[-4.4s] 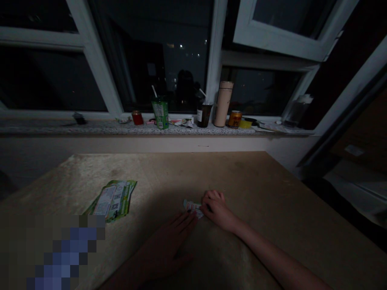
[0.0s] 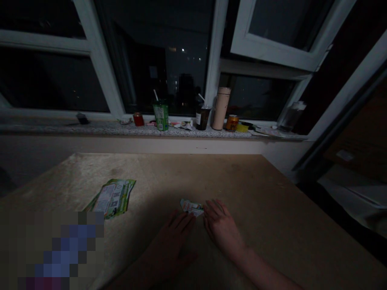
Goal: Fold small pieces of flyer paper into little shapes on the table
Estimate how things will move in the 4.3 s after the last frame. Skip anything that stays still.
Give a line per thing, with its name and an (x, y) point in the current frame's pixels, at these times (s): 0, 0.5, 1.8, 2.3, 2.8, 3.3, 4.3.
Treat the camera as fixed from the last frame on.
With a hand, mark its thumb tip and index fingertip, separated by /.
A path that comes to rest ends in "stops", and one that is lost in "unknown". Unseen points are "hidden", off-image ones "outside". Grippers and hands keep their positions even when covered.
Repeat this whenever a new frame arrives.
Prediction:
left hand: (196, 256)/(199, 221) (194, 258)/(198, 221) (190, 231)/(188, 209) (186, 225)/(193, 220) (186, 218)/(191, 217) (187, 218)/(189, 220) (186, 218)/(184, 221)
right hand: (206, 217)/(200, 213) (202, 226)/(192, 219) (202, 230)/(194, 218) (199, 230)/(193, 220) (196, 224)/(196, 221) (196, 216)/(197, 217) (195, 227)/(199, 222)

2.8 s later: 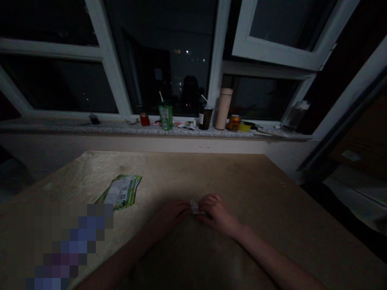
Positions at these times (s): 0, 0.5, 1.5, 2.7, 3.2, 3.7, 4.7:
left hand: (188, 211)/(193, 211) (189, 211)/(191, 213) (188, 211)/(187, 214) (211, 252)/(206, 216) (209, 257)/(203, 218) (208, 255)/(203, 214) (207, 250)/(200, 211)
right hand: (198, 217)/(197, 215) (198, 210)/(199, 211) (197, 220)/(201, 216) (196, 209)/(198, 210) (196, 207)/(197, 208) (196, 205)/(198, 209) (197, 208)/(189, 205)

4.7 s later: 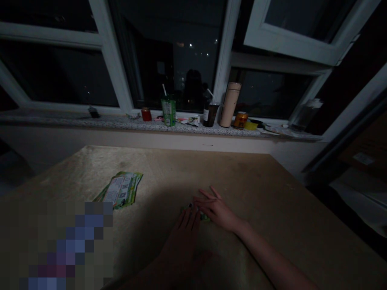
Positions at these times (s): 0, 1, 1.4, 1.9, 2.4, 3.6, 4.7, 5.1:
left hand: (210, 254)/(204, 213) (204, 245)/(197, 212) (205, 250)/(197, 214) (202, 257)/(198, 214) (202, 254)/(198, 213) (204, 250)/(196, 216) (193, 244)/(193, 216) (194, 245)/(194, 216)
right hand: (200, 209)/(192, 206) (201, 213)/(193, 203) (201, 213)/(192, 204) (202, 211)/(193, 201) (203, 229)/(194, 213) (202, 228)/(194, 214) (210, 231)/(202, 212) (209, 229)/(201, 214)

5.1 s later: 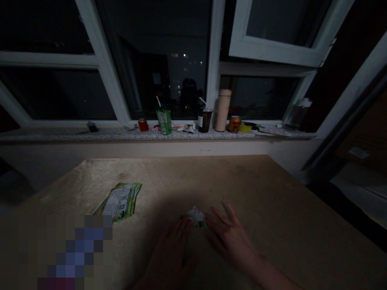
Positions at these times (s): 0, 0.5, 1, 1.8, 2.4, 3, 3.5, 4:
left hand: (195, 254)/(194, 224) (194, 224)/(197, 209) (194, 223)/(202, 210) (193, 216)/(198, 218) (196, 237)/(204, 225) (186, 233)/(202, 224) (184, 231)/(201, 225) (187, 234)/(203, 226)
right hand: (210, 236)/(201, 220) (211, 236)/(201, 220) (212, 233)/(202, 218) (213, 220)/(210, 208) (214, 221)/(209, 211) (214, 225)/(200, 221) (208, 232)/(204, 226) (208, 224)/(206, 224)

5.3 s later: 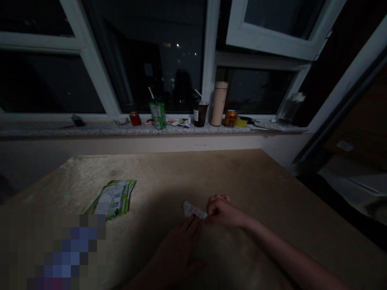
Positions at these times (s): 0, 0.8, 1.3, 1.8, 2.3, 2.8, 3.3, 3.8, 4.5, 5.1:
left hand: (202, 264)/(204, 225) (200, 265)/(204, 224) (202, 264)/(204, 224) (202, 264)/(204, 225) (201, 262)/(204, 224) (201, 263)/(206, 226) (187, 253)/(198, 230) (195, 255)/(196, 222) (199, 251)/(199, 216) (198, 259)/(201, 217)
right hand: (206, 221)/(211, 221) (205, 221)/(210, 217) (205, 222)/(210, 216) (206, 221)/(210, 219) (204, 221)/(209, 217) (203, 209)/(208, 215) (205, 232)/(195, 213) (207, 252)/(198, 221) (199, 255)/(194, 220) (214, 213)/(207, 208)

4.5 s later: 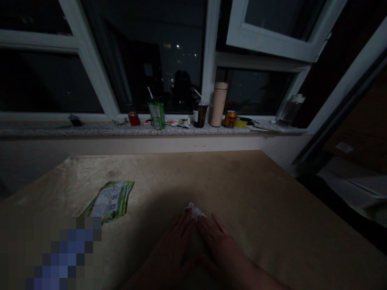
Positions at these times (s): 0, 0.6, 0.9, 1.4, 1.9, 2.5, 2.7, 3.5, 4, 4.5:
left hand: (198, 256)/(198, 219) (197, 264)/(200, 220) (197, 268)/(199, 220) (199, 267)/(199, 220) (199, 267)/(200, 222) (202, 260)/(201, 219) (205, 255)/(202, 218) (208, 259)/(203, 219) stops
right hand: (198, 259)/(193, 223) (214, 216)/(206, 210) (210, 213)/(204, 213) (207, 213)/(204, 213) (209, 219)/(205, 216) (209, 231)/(197, 223) (214, 229)/(203, 218) (206, 234)/(198, 211) (207, 231)/(199, 214) (204, 228)/(197, 213)

